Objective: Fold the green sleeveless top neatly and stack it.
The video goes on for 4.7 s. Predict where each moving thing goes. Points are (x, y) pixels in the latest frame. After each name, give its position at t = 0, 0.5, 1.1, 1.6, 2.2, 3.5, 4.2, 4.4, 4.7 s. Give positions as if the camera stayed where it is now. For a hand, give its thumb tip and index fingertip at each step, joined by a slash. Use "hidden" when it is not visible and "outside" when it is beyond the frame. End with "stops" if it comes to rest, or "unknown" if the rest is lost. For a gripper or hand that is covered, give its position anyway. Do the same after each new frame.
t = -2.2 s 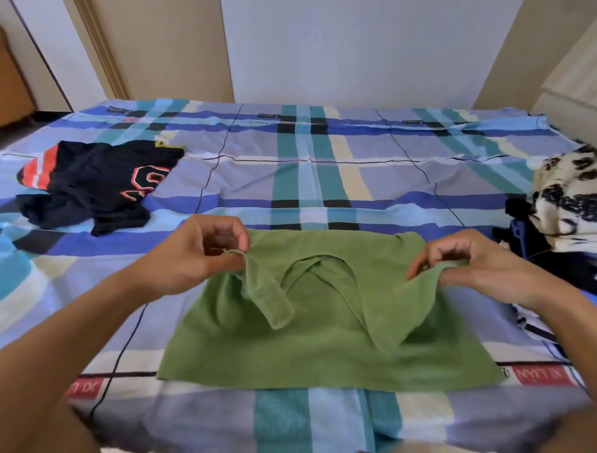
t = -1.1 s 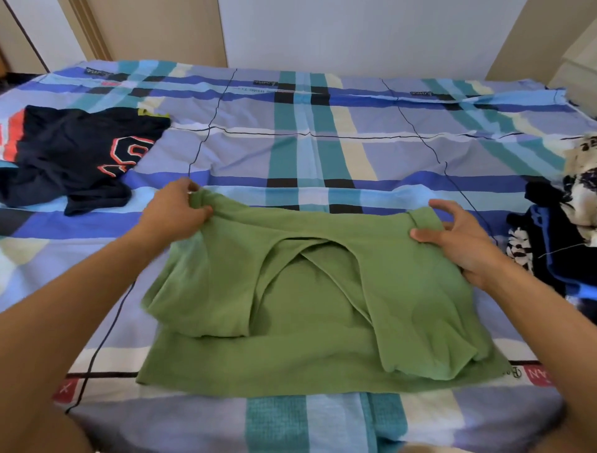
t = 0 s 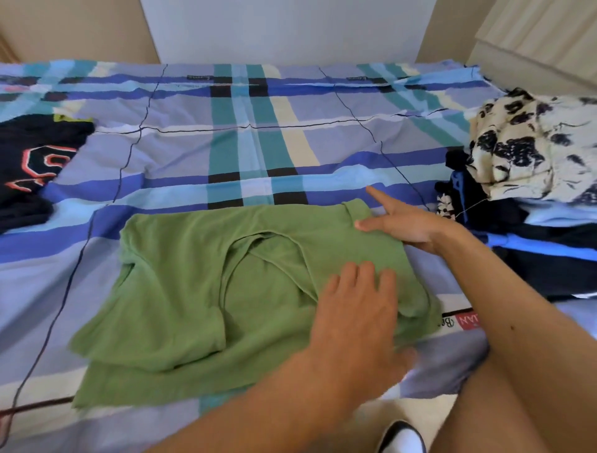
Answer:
green sleeveless top: (261, 294) (257, 291) (183, 314) (206, 293) (191, 262) (246, 290) (181, 302) (204, 306) (200, 310)
left hand: (405, 350)/(387, 293) (379, 287)/(401, 255) (82, 365)/(79, 317) (216, 323)/(185, 271) (148, 252)/(147, 243) (244, 242)/(260, 245) (201, 232)/(232, 191) (232, 266)/(246, 233) (231, 257)/(208, 217)
right hand: (353, 228)/(363, 186) (358, 236)/(339, 220) (144, 256)/(145, 215) (221, 231)/(222, 191) (236, 192)/(234, 194) (305, 253)/(308, 166) (203, 328)/(188, 318) (193, 377)/(191, 322) (216, 325)/(236, 263)

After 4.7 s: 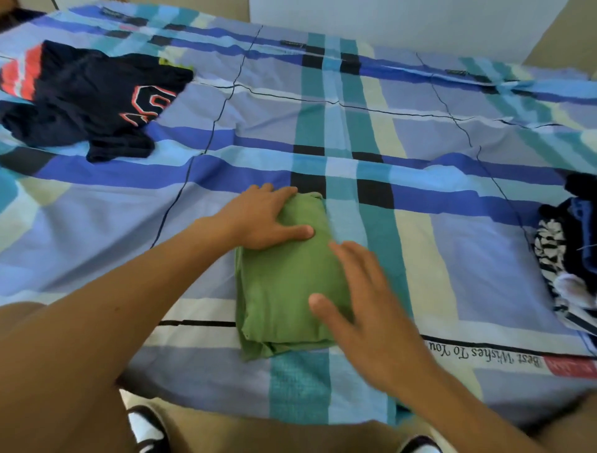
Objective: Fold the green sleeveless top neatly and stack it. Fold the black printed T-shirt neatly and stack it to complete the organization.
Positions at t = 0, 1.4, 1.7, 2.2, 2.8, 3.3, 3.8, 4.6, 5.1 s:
green sleeveless top: (289, 276) outside outside outside outside outside stops
black printed T-shirt: (89, 98) (89, 98) (89, 98) (89, 98) (89, 98) (89, 98) (89, 98) (89, 98) (105, 99)
left hand: (316, 231)/(293, 186) outside outside outside outside outside (312, 72)/(303, 52) (75, 111)/(69, 106) (105, 132)/(95, 127)
right hand: (311, 295)/(328, 238) outside outside outside outside outside (363, 109)/(371, 71) (121, 144)/(102, 120) (159, 151)/(150, 148)

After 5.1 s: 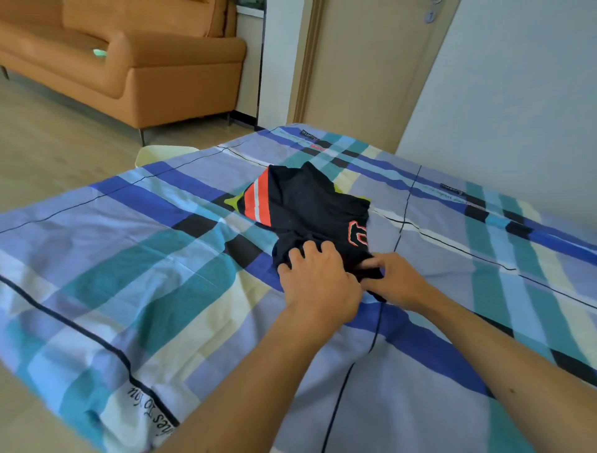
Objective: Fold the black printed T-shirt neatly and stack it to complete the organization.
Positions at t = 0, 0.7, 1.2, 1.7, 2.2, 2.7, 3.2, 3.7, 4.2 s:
black printed T-shirt: (312, 215) (485, 404) (509, 409) outside (541, 452) outside outside outside outside
left hand: (343, 272)/(329, 260) (447, 388)/(421, 324) outside (501, 412)/(456, 342) (486, 446)/(512, 416) outside outside (562, 393)/outside (535, 376)/(519, 356)
right hand: (357, 286)/(348, 278) outside outside unknown

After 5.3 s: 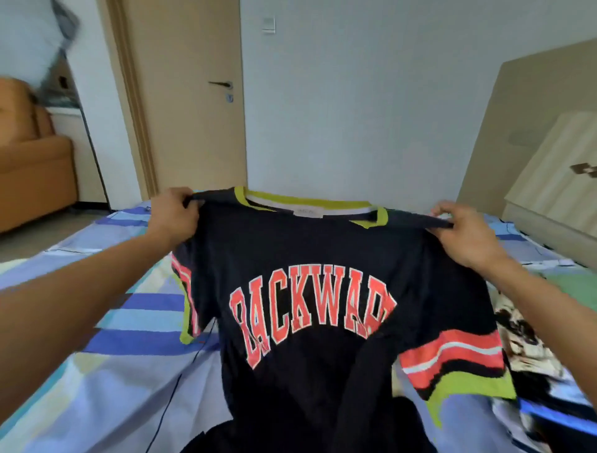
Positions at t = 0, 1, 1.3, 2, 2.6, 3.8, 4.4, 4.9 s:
black printed T-shirt: (312, 341) outside (293, 160) (285, 279) (284, 306) (287, 311) (288, 344) (288, 336)
right hand: (428, 224)/(426, 226) outside outside (324, 222)/(333, 191) (356, 396)/(352, 351) (372, 395)/(363, 357) unknown

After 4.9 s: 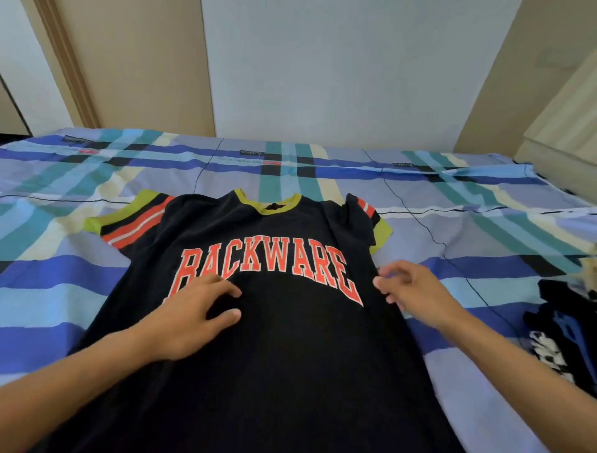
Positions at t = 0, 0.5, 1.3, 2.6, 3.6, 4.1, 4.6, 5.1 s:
black printed T-shirt: (261, 332) (280, 316) (279, 308) (278, 307) (265, 307) (267, 316) (234, 318) (241, 312)
left hand: (245, 312)/(249, 294) (346, 261)/(331, 238) (347, 260)/(331, 237) (348, 261)/(331, 237) (347, 262)/(325, 266) (269, 267)/(262, 240) (118, 243)/(100, 239) (89, 205)/(91, 204)
right hand: (372, 279)/(375, 277) (364, 227)/(386, 230) (407, 232)/(401, 234) (444, 233)/(470, 244) (330, 236)/(329, 225) (317, 238)/(329, 226) (161, 232)/(171, 216) (174, 227)/(187, 201)

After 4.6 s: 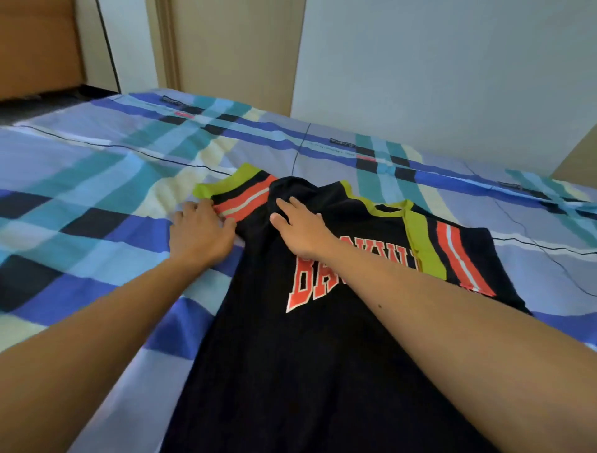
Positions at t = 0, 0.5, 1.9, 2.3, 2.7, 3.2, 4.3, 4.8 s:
black printed T-shirt: (336, 327) (342, 322) (358, 325) (357, 322) (381, 300) outside outside (427, 431)
left hand: (229, 216)/(208, 208) (199, 170)/(201, 168) (358, 223)/(339, 197) (335, 207)/(315, 189) (363, 101)/(350, 99) (349, 343)/(368, 330) (286, 317)/(257, 301) (265, 381)/(223, 386)
right hand: (272, 214)/(279, 197) (285, 210)/(299, 184) (418, 235)/(416, 212) (428, 241)/(430, 226) (507, 149)/(513, 138) outside (526, 366)/(519, 349) outside

